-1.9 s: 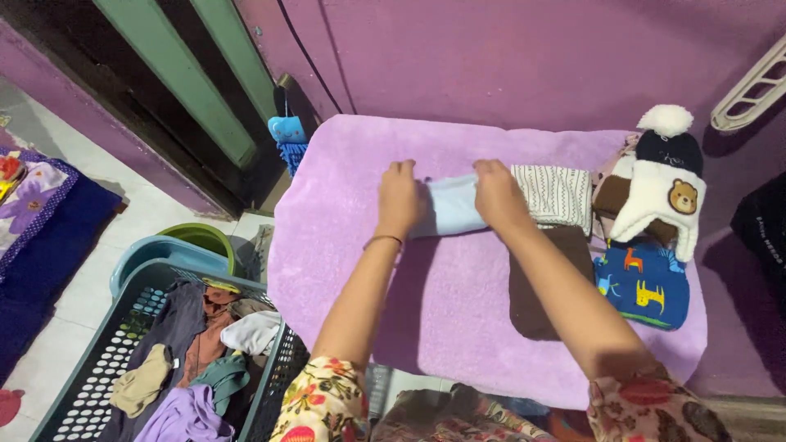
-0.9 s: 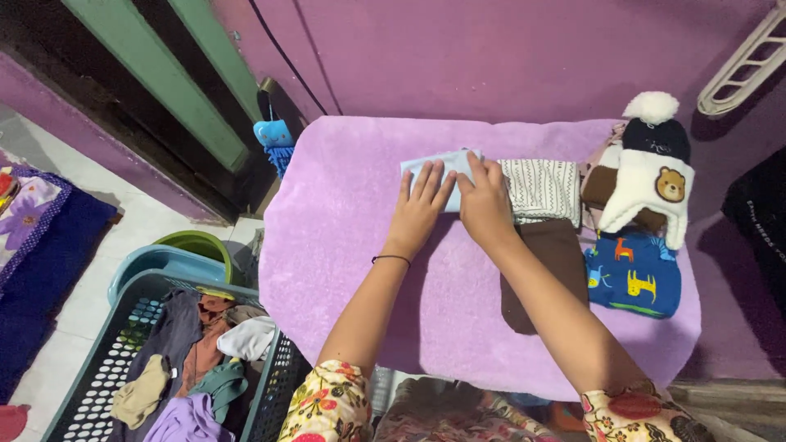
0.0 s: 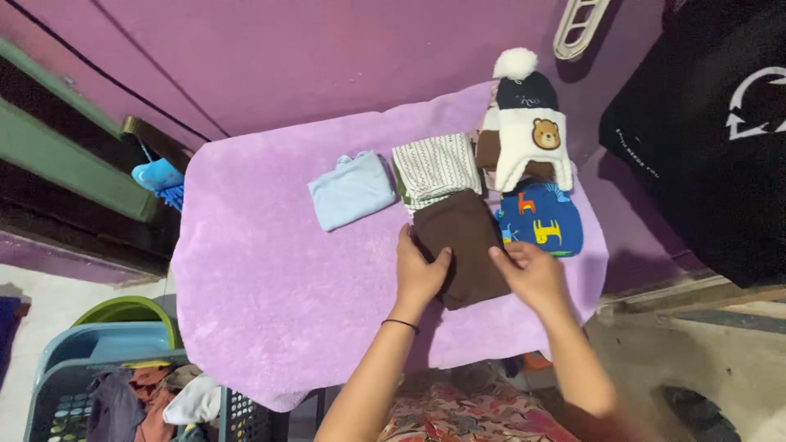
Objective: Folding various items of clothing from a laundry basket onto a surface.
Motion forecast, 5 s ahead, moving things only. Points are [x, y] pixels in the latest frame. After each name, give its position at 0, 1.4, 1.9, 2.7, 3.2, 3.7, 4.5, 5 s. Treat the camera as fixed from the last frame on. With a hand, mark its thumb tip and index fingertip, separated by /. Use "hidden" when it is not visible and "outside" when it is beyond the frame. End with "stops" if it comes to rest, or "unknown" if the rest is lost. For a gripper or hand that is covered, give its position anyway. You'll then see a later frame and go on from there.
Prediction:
light blue folded garment: [351, 192] [351, 192] [351, 192] [339, 183] [357, 206] [440, 239] [410, 262] hidden
brown folded garment: [462, 248] [534, 216] [540, 226] [539, 216] [539, 216] [539, 216] [539, 216] hidden
left hand: [448, 248]/[411, 224] [513, 211]/[499, 209] [514, 224]/[494, 197] [329, 196]/[293, 194] [346, 222]/[331, 193] [420, 253]/[421, 228] [244, 354]/[188, 344] outside
right hand: [493, 253]/[508, 250] [565, 189]/[571, 185] [564, 194]/[584, 186] [358, 205]/[367, 168] [384, 212]/[375, 203] [458, 245]/[456, 224] [228, 347]/[199, 318] outside

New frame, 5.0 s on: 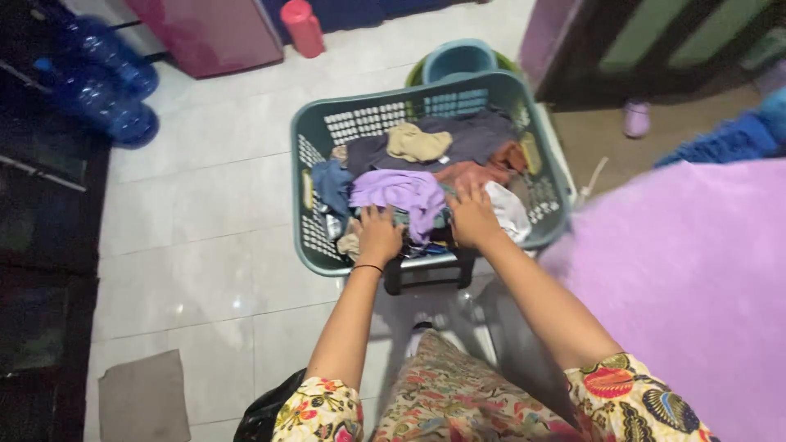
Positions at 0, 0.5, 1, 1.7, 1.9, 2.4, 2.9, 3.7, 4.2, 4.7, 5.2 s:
lavender tank top: [399, 196] [385, 193] [463, 158] [497, 223] [537, 212] [450, 192] [508, 167] [488, 167] [493, 156] [554, 113] outside
left hand: [404, 228]/[387, 203] [425, 210]/[414, 192] [410, 127]/[419, 143] [586, 305]/[608, 292] [589, 291]/[604, 282] [391, 111]/[395, 128] [465, 167]/[443, 143] [429, 146]/[418, 134] [387, 109]/[394, 96] [394, 82]/[400, 70] [775, 38]/[744, 14]
right hand: [453, 222]/[450, 195] [430, 199]/[423, 195] [532, 113]/[538, 105] [457, 175]/[452, 171] [456, 172]/[449, 168] [478, 167]/[461, 165] [510, 130]/[484, 146] [557, 128]/[565, 116] [591, 128]/[592, 98] [676, 108]/[697, 65] outside

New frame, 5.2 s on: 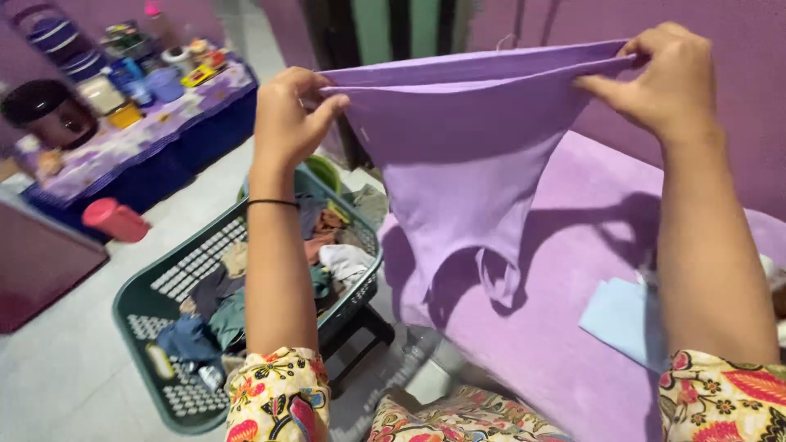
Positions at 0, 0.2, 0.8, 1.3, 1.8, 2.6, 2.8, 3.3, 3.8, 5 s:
lavender tank top: [467, 166] [526, 109] [513, 251] [507, 229] [515, 239] [568, 229] [532, 287] [521, 260] [663, 319] [662, 332]
left hand: [339, 95]/[320, 91] [380, 84]/[371, 81] [419, 237]/[416, 221] [468, 287]/[464, 257] [439, 198]/[449, 194] [529, 239]/[564, 219] [497, 320]/[510, 307] [501, 253]/[479, 243] [628, 304]/[613, 267] [582, 342]/[585, 298]
right hand: [601, 72]/[631, 65] [733, 84]/[750, 76] [608, 262]/[610, 252] [557, 288]/[553, 258] [593, 199]/[596, 193] [594, 250]/[600, 232] [561, 335]/[556, 314] [547, 249]/[564, 247] [695, 316]/[734, 314] [627, 336]/[647, 314]

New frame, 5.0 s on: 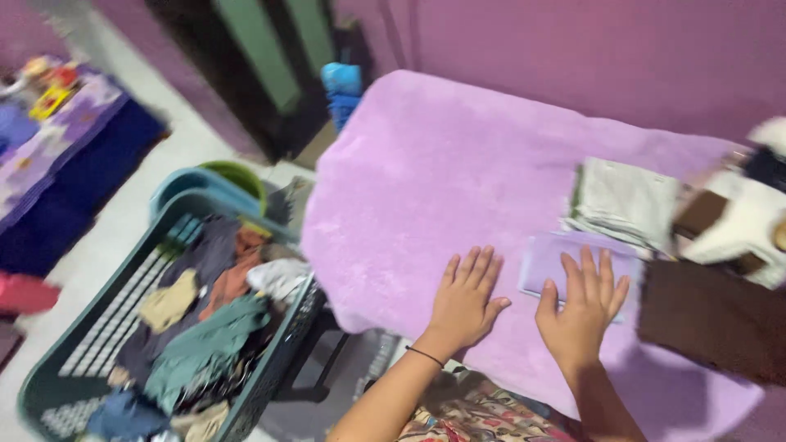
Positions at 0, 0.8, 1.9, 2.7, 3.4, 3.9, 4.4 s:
green underwear: [206, 347] [206, 347] [233, 299] [239, 305] [196, 309] [171, 319] [173, 300]
left hand: [509, 300]/[503, 257] [263, 347]/[239, 340] [189, 326]/[194, 324] [249, 378]/[234, 374] [154, 350]/[155, 356] [113, 370]/[103, 368] [132, 372]/[115, 377]
right hand: [547, 282]/[559, 256] [298, 306]/[283, 291] [287, 244]/[281, 232] [252, 238]/[265, 249] [261, 248]/[274, 230] [232, 215]/[256, 201] [266, 220]/[261, 211]

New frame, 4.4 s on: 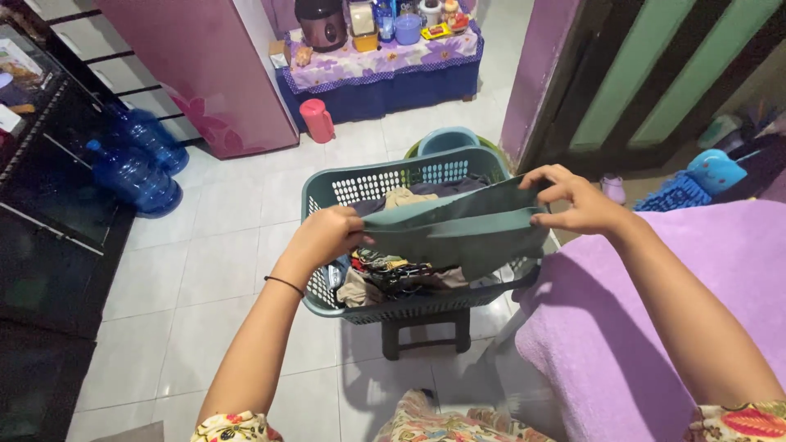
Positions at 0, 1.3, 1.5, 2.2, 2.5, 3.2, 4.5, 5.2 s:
green underwear: [454, 231] [593, 312] outside [739, 418] [727, 407] outside outside hidden
left hand: [368, 242]/[358, 235] [595, 233]/[638, 209] [688, 250]/[735, 233] [636, 394]/[651, 358] [627, 361]/[636, 350] [782, 366]/[774, 355] [632, 244]/[636, 203] [385, 278]/[366, 251]
right hand: [537, 227]/[539, 217] [646, 314]/[653, 301] outside outside outside outside [659, 278]/[670, 235] [447, 273]/[443, 245]

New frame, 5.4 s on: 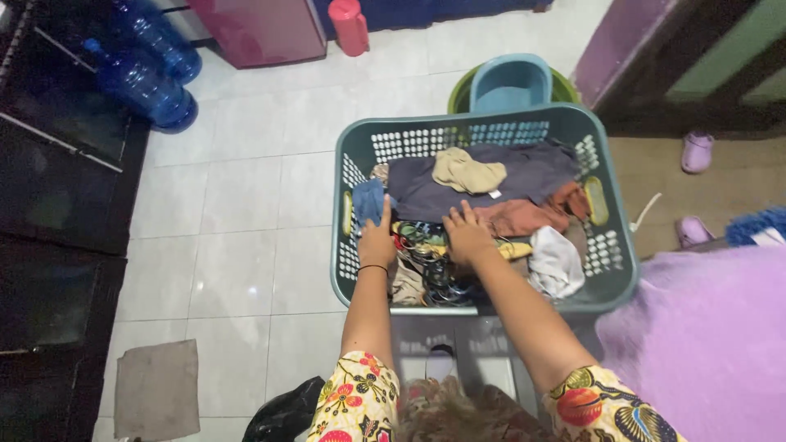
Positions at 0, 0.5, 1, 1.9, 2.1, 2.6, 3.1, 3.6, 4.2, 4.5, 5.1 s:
blue boxer briefs: [367, 203] [393, 199] [453, 219] [525, 236] [519, 234] [639, 259] [684, 331] [759, 393] outside outside outside
left hand: [389, 241]/[385, 197] [403, 197]/[392, 200] [436, 224]/[435, 228] [436, 134]/[445, 123] [394, 120]/[398, 116] [462, 191]/[475, 185] [530, 312]/[537, 297] [506, 278]/[490, 233] [655, 279]/[606, 264] [769, 250]/[686, 240] [739, 339]/[758, 334]
right hand: [448, 249]/[446, 215] [412, 224]/[415, 177] [481, 216]/[469, 200] [582, 191]/[574, 172] [632, 187]/[622, 175] [722, 169]/[695, 161] [666, 280]/[658, 275] [705, 399]/[717, 353] outside outside outside

